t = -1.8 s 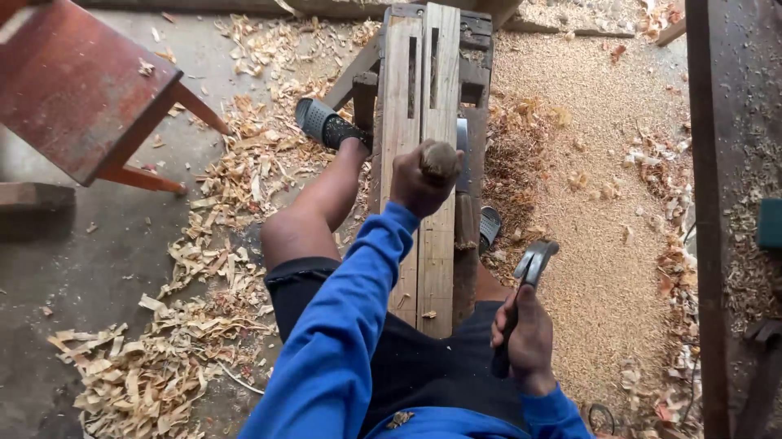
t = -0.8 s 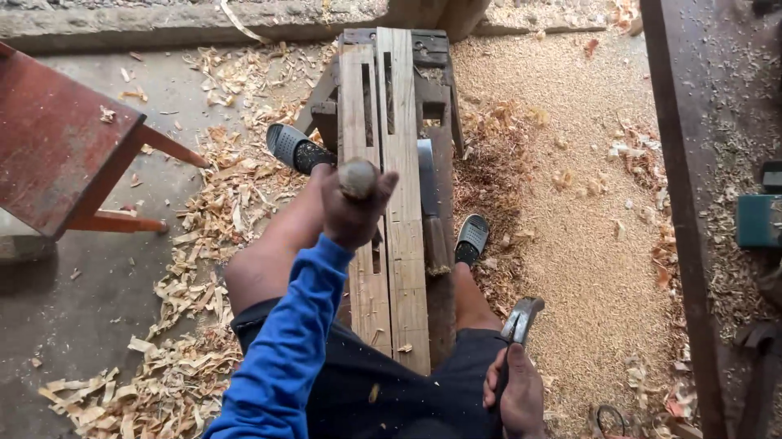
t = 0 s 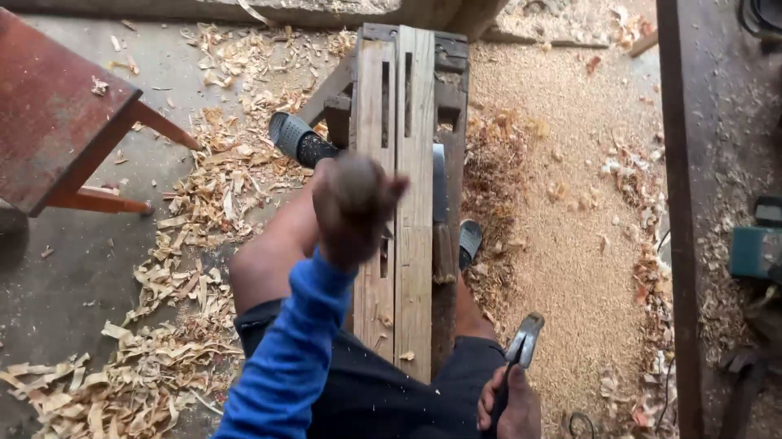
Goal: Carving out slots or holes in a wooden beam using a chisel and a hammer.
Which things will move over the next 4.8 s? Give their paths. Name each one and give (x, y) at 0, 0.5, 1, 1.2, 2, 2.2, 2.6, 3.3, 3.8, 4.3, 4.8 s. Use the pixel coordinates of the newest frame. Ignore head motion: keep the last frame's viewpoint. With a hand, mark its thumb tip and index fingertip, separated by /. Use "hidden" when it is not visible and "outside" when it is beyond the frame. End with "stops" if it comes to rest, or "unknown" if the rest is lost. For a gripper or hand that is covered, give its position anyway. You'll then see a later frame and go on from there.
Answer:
narrow chisel with wooden handle: (359, 195) (408, 296) (411, 288) (418, 280) (427, 266) (408, 312) (432, 251) (377, 181) (383, 159) (371, 166) (404, 181)
claw hammer: (513, 366) (526, 352) (531, 332) (558, 326) (531, 348) (560, 340) (563, 343) (546, 374) (539, 374) (534, 371) (554, 306)
left hand: (406, 186)/(395, 199) (452, 327)/(451, 318) (451, 305)/(458, 295) (454, 290)/(454, 279) (449, 270)/(446, 256) (444, 323)/(434, 320) (448, 255)/(439, 245) (414, 171)/(397, 184) (411, 148)/(399, 153) (411, 152)/(391, 148) (428, 175)/(415, 161)
right hand: (521, 371)/(496, 384) (530, 367)/(507, 378) (527, 342)/(504, 342) (558, 343)/(527, 343) (484, 356)/(485, 341) (521, 344)/(519, 334) (554, 358)/(535, 363) (554, 382)/(522, 386) (543, 388)/(510, 391) (542, 377)/(507, 384) (556, 334)/(519, 326)

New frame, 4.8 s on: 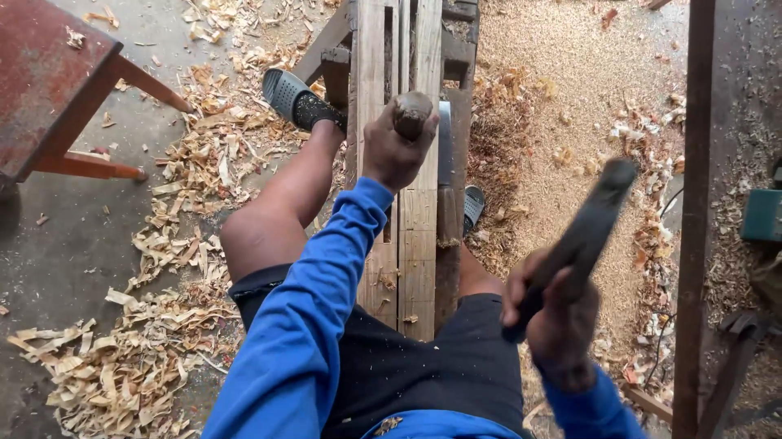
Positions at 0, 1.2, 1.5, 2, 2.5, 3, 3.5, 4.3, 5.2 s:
narrow chisel with wooden handle: (409, 124) (398, 116) (382, 114) (410, 145) (416, 114) (375, 157) (393, 163) (394, 189) (409, 191)
claw hammer: (568, 250) (514, 292) (528, 323) (514, 320) (514, 318) (527, 338) (516, 346) (510, 340) (587, 289)
left hand: (435, 117)/(422, 102) (419, 103)/(408, 108) (428, 106)/(404, 110) (443, 137)/(428, 133) (440, 109)/(428, 87) (400, 107)/(410, 114) (428, 150)/(407, 152) (436, 211)/(409, 173) (444, 188)/(428, 185)
right hand: (570, 277)/(529, 272) (513, 291)/(501, 310) (528, 320)/(512, 336) (515, 322)/(499, 339) (517, 317)/(499, 334) (528, 338)/(508, 352) (518, 345)/(500, 360) (512, 342)/(495, 358) (534, 317)/(521, 301)

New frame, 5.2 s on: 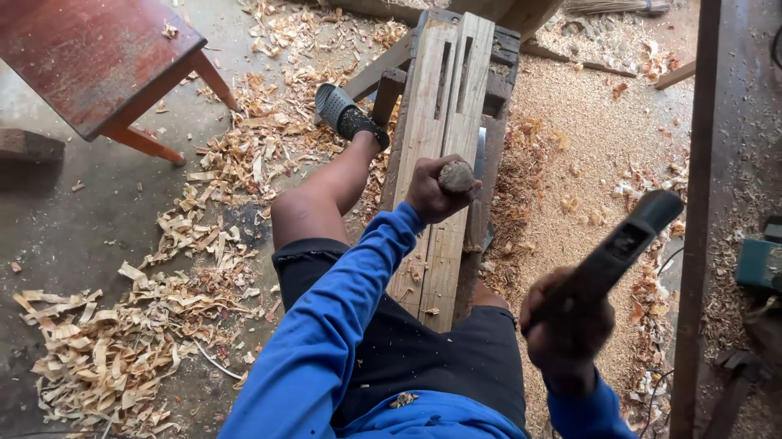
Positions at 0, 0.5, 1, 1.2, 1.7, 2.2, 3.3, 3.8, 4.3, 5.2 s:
narrow chisel with wooden handle: (452, 180) (456, 131) (528, 119) (468, 102) (436, 97) stops
claw hammer: (605, 266) (539, 314) (519, 350) (504, 343) (507, 351) (512, 348) (561, 279) (473, 204) (570, 266) (580, 238)
wide-bladed chisel: (477, 198) (477, 198) (477, 198) (477, 198) (472, 184) (496, 161) (438, 183) (397, 179) (396, 153) (443, 184)
left hand: (480, 185)/(465, 183) (484, 119)/(478, 116) (540, 171)/(557, 150) (472, 146)/(471, 137) (467, 244)/(500, 220) (527, 190)/(530, 162) (466, 184)/(456, 170) (427, 175)/(417, 165) (434, 136)/(406, 103) (476, 188)/(463, 176)
right hand: (558, 288)/(544, 281) (534, 319)/(522, 335) (521, 354)/(505, 372) (503, 352)/(489, 369) (508, 353)/(491, 368) (517, 346)/(496, 360) (569, 287)/(541, 289) (485, 242)/(496, 230) (563, 288)/(543, 290) (568, 284)/(548, 260)

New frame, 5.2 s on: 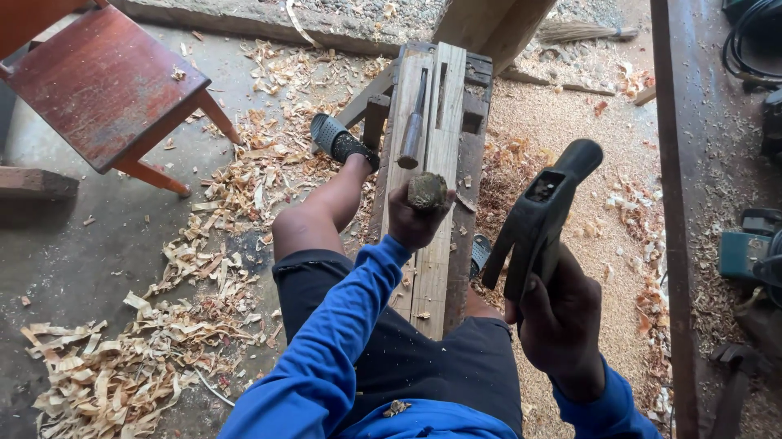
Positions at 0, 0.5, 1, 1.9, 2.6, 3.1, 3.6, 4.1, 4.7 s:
claw hammer: (538, 226) (623, 189) (501, 275) (532, 326) (497, 192) (540, 358) (524, 352) (521, 343) (659, 251)
wide-bladed chisel: (425, 198) (432, 197) (366, 211) (400, 199) (446, 200) (462, 179) (468, 175) (485, 184) (454, 181)
left hand: (452, 197)/(440, 188) (455, 196)/(446, 183) (383, 196)/(379, 194) (428, 192)/(418, 195) (466, 205)/(463, 194) (465, 184)/(454, 151) (482, 175)/(465, 164) (492, 194)/(477, 171) (460, 184)/(453, 170)
right hand: (530, 267)/(514, 250) (544, 226)/(534, 225) (491, 295)/(488, 303) (534, 338)/(517, 348) (494, 221)/(503, 223) (540, 361)/(522, 375) (525, 350)/(508, 366) (521, 341)/(505, 358) (634, 281)/(591, 266)

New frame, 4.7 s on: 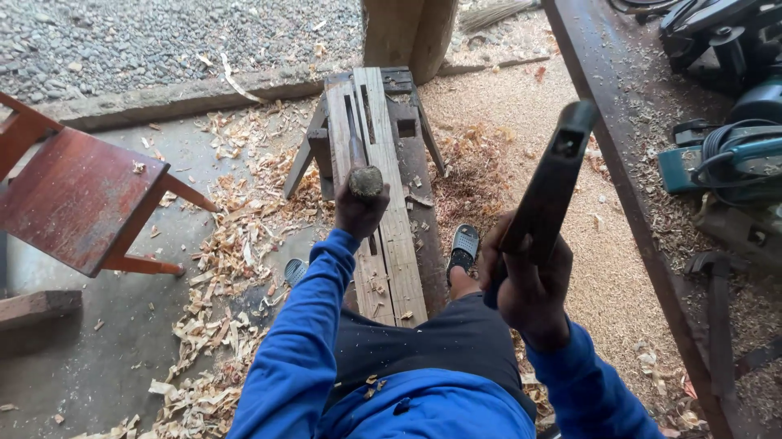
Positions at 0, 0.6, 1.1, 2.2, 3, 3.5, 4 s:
narrow chisel with wooden handle: (354, 140) (354, 140) (354, 140) (354, 140) (348, 150) (277, 148) (335, 195)
claw hammer: (540, 201) (456, 191) (398, 204) (561, 356) (506, 315) (471, 289) (477, 286)
wide-bladed chisel: (365, 190) (394, 230) (376, 226) (458, 250) (420, 229) stops
left hand: (387, 189)/(377, 178) (411, 232)/(405, 216) (401, 211)/(391, 194) (479, 286)/(491, 285) (361, 180)/(343, 164) (273, 139)/(254, 144) (360, 187)/(348, 189)
right hand: (522, 236)/(495, 232) (451, 219)/(447, 231) (415, 219)/(424, 206) (554, 363)/(544, 382) unknown

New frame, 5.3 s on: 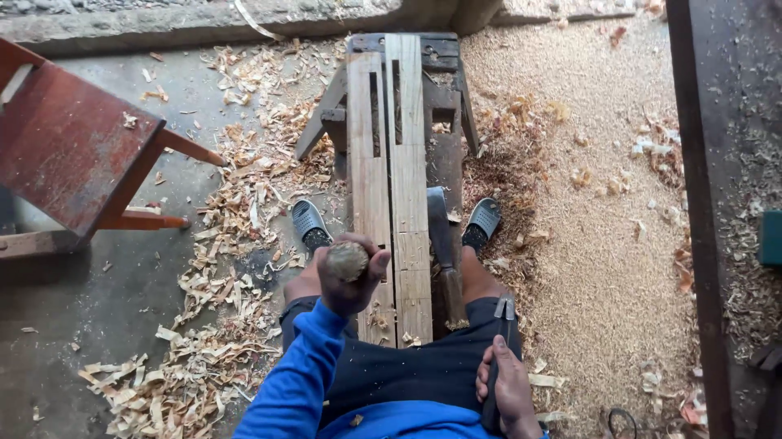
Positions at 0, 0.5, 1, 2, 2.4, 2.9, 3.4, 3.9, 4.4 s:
narrow chisel with wooden handle: (351, 263) (392, 262) (399, 270) (401, 264) (410, 247) (392, 257) (379, 267) (386, 263) (398, 274)
claw hammer: (499, 348) (486, 348) (493, 327) (434, 287) (489, 364) (502, 380) (515, 343) (590, 391) (407, 303)
left hand: (383, 255)/(354, 246) (422, 279)/(407, 276) (424, 285)/(409, 287) (423, 281)/(419, 273) (428, 252)/(426, 245) (416, 269)/(406, 268) (403, 279)/(395, 274) (408, 272)/(394, 263) (418, 280)/(406, 264)
right hand: (501, 340)/(487, 358) (486, 341)/(477, 361) (492, 333)/(480, 347) (435, 332)/(444, 309) (482, 380)/(477, 388) (502, 384)/(489, 398) (513, 366)/(494, 368) outside/(480, 380) (418, 351)/(424, 321)

